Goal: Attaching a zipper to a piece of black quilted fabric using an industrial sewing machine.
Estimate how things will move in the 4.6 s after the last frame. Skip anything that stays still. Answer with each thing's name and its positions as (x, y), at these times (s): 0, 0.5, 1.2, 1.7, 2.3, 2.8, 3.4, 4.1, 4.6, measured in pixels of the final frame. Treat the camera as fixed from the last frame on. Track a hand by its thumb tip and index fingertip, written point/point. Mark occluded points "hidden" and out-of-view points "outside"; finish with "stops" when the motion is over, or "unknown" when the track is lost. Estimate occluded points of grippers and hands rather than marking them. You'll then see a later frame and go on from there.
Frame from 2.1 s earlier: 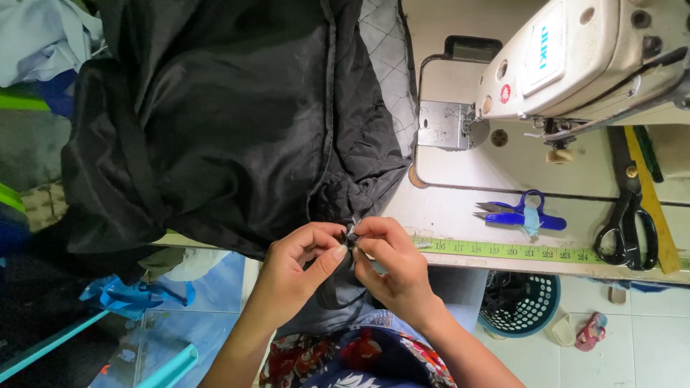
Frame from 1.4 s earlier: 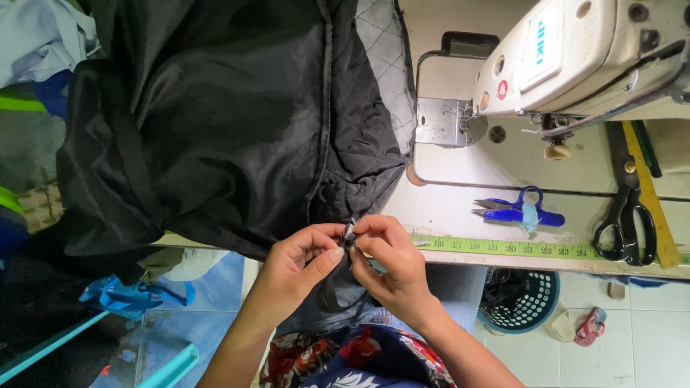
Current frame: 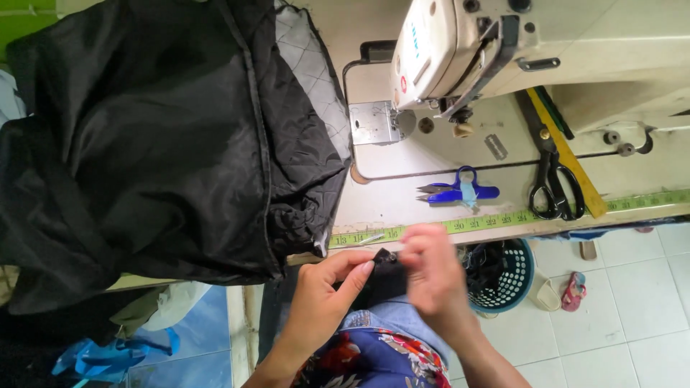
black quilted jacket fabric: (178, 151) (178, 151) (178, 151) (178, 151) (178, 151) (178, 151) (173, 147) (174, 172) (171, 186)
black zipper: (383, 267) (396, 272) (439, 337) (438, 367) (372, 247) (376, 206) (395, 211) (386, 218) (379, 216)
left hand: (369, 266)/(379, 261) (387, 268)/(393, 265) (418, 345)/(425, 332) (307, 305)/(326, 305) (347, 210)/(367, 210) (371, 196)/(361, 163) (309, 224)/(317, 207) (349, 158)/(353, 150) (344, 202)/(340, 165)
right hand: (415, 249)/(411, 258) (402, 263)/(404, 259) (480, 330)/(482, 323) unknown

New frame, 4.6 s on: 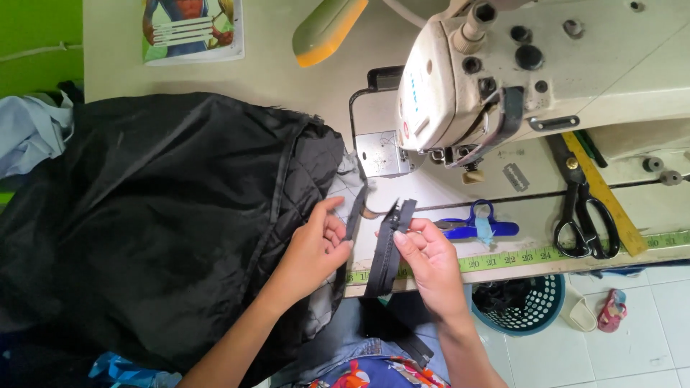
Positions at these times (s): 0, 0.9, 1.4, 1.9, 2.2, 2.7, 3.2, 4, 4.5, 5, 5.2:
black quilted jacket fabric: (178, 226) (178, 229) (179, 232) (183, 231) (184, 231) (186, 229) (188, 231) (189, 227) (192, 225) (208, 230) (209, 230)
black zipper: (383, 264) (379, 260) (358, 251) (360, 251) (362, 255) (359, 255) (354, 259) (353, 262) (354, 258) (337, 231) (325, 238)
left hand: (347, 246)/(344, 205) (360, 218)/(351, 214) (350, 225)/(355, 221) (346, 224)/(349, 225) (349, 225)/(351, 225) (351, 227)/(352, 224) (348, 226)/(350, 223) (347, 227)/(351, 224) (348, 229)/(348, 225) (335, 230)/(353, 215) (333, 229)/(347, 216)
right hand: (398, 236)/(395, 229) (391, 225)/(388, 227) (366, 227)/(364, 229) (372, 227)/(371, 229) (376, 231)/(381, 237) (373, 231)/(378, 237) (367, 228)/(360, 231) (363, 233)/(374, 224) (359, 250)/(375, 226) (297, 274)/(292, 246) (289, 278)/(285, 253)

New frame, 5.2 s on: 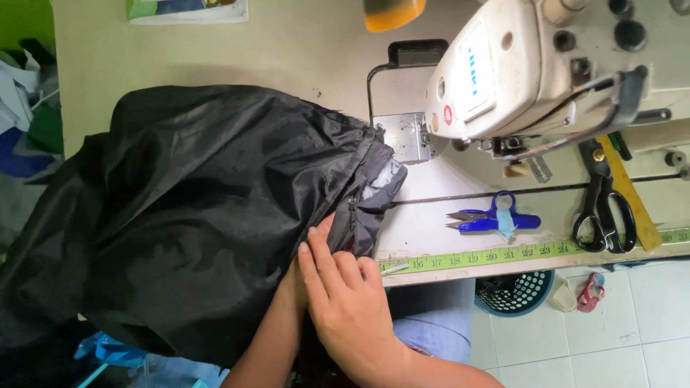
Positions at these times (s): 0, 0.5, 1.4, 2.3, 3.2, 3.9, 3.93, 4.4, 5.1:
black quilted jacket fabric: (210, 216) (201, 218) (229, 234) (229, 243) (216, 244) (218, 244) (218, 244) (218, 240) (222, 239)
black zipper: (347, 228) (367, 216) (433, 238) (438, 245) (425, 229) (421, 258) (419, 263) (416, 263) (401, 250)
left hand: (352, 218)/(366, 204) (362, 219)/(362, 214) (414, 225)/(429, 219) (415, 206)/(404, 203) (412, 221)/(403, 209) (416, 216)/(408, 205) (415, 215)/(408, 205) (404, 214)/(406, 204) (396, 216)/(398, 222)
right hand: (313, 275)/(306, 246) (358, 287)/(334, 262) (430, 245)/(428, 243) (443, 220)/(440, 235) (424, 213)/(417, 228) (419, 224)/(416, 220) (413, 230)/(416, 222) (418, 218)/(416, 224) (403, 262)/(407, 240)

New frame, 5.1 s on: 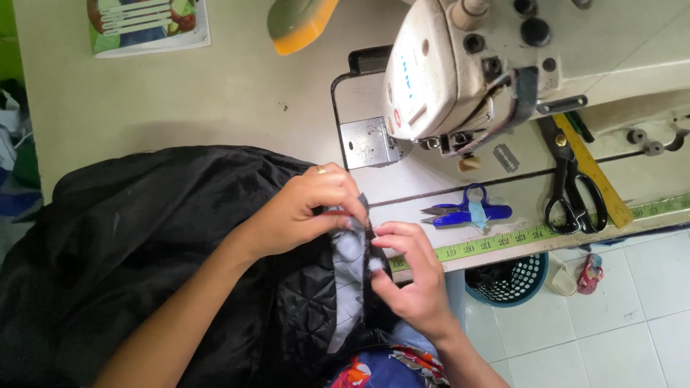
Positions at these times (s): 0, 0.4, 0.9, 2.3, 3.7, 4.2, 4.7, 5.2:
black quilted jacket fabric: (194, 259) (196, 254) (200, 254) (200, 247) (221, 205) (216, 206) (218, 209) (221, 215)
black zipper: (370, 253) (374, 243) (391, 264) (402, 268) (425, 228) (424, 227) (421, 226) (424, 239)
left hand: (360, 221)/(363, 226) (349, 217)/(355, 225) (368, 206)/(362, 205) (368, 168)/(368, 168) (379, 112)/(379, 122) (379, 113)/(378, 122) (380, 112)/(377, 119) (378, 132)/(375, 122)
right hand: (374, 265)/(377, 243) (385, 257)/(383, 256) (379, 261)/(381, 251) (388, 210)/(387, 193) (402, 156)/(402, 155) (403, 158)/(404, 154) (403, 153)/(408, 163) (415, 182)/(417, 170)

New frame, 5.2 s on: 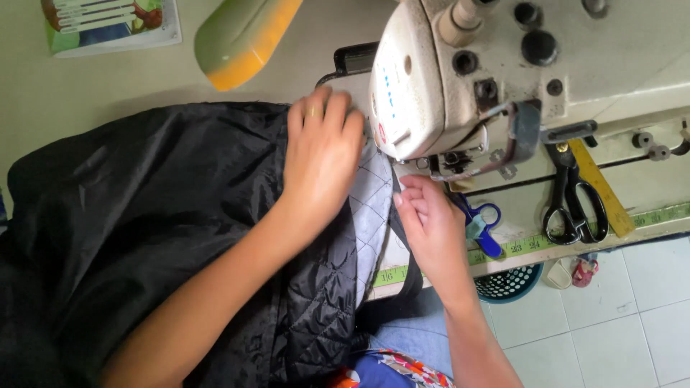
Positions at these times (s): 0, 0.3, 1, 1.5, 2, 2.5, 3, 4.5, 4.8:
black quilted jacket fabric: (189, 237) (201, 250) (219, 259) (221, 258) (213, 262) (206, 269) (206, 269) (218, 271) (228, 283)
black zipper: (410, 259) (401, 244) (422, 242) (415, 243) (410, 259) (403, 263) (398, 257) (410, 260) (417, 258)
left hand: (360, 142)/(356, 132) (380, 292)/(377, 284) (398, 267)/(390, 262) (402, 263)/(399, 273) (402, 285)/(398, 279) (410, 332)/(412, 352) (401, 318)/(412, 332) (395, 291)/(389, 295) (413, 290)/(410, 300)
right hand: (400, 197)/(403, 183) (416, 265)/(415, 248) (434, 263)/(428, 261) (427, 267)/(416, 259) (427, 239)/(429, 233) (442, 260)/(430, 247) (431, 242)/(433, 242) (422, 316)/(408, 289) (424, 314)/(412, 292)

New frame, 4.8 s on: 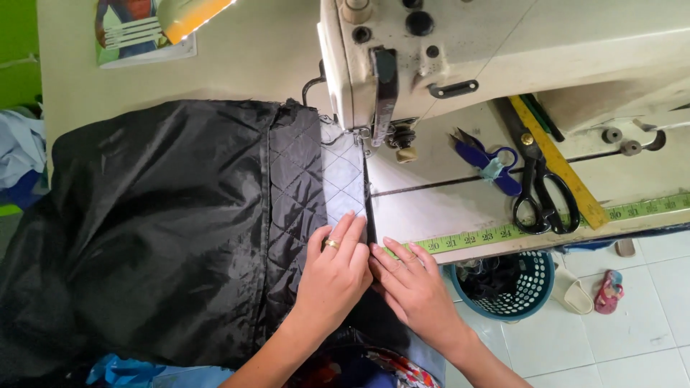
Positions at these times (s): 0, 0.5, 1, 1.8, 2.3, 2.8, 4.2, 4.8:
black quilted jacket fabric: (199, 232) (198, 230) (195, 227) (197, 211) (197, 214) (198, 214) (195, 209) (204, 213)
black zipper: (371, 226) (375, 234) (376, 266) (370, 257) (374, 249) (372, 248) (371, 234) (376, 219)
left hand: (361, 249)/(359, 260) (369, 249)/(369, 258) (370, 232)/(363, 226) (342, 181)/(353, 166) (339, 183)/(350, 168) (338, 184)/(350, 164) (336, 173)/(347, 155) (360, 237)/(359, 232)
right hand: (380, 283)/(368, 260) (389, 282)/(379, 272) (383, 236)/(371, 225) (377, 229)/(360, 213) (388, 166)/(377, 147) (356, 162)/(379, 159) (377, 202)/(368, 191) (389, 270)/(373, 250)

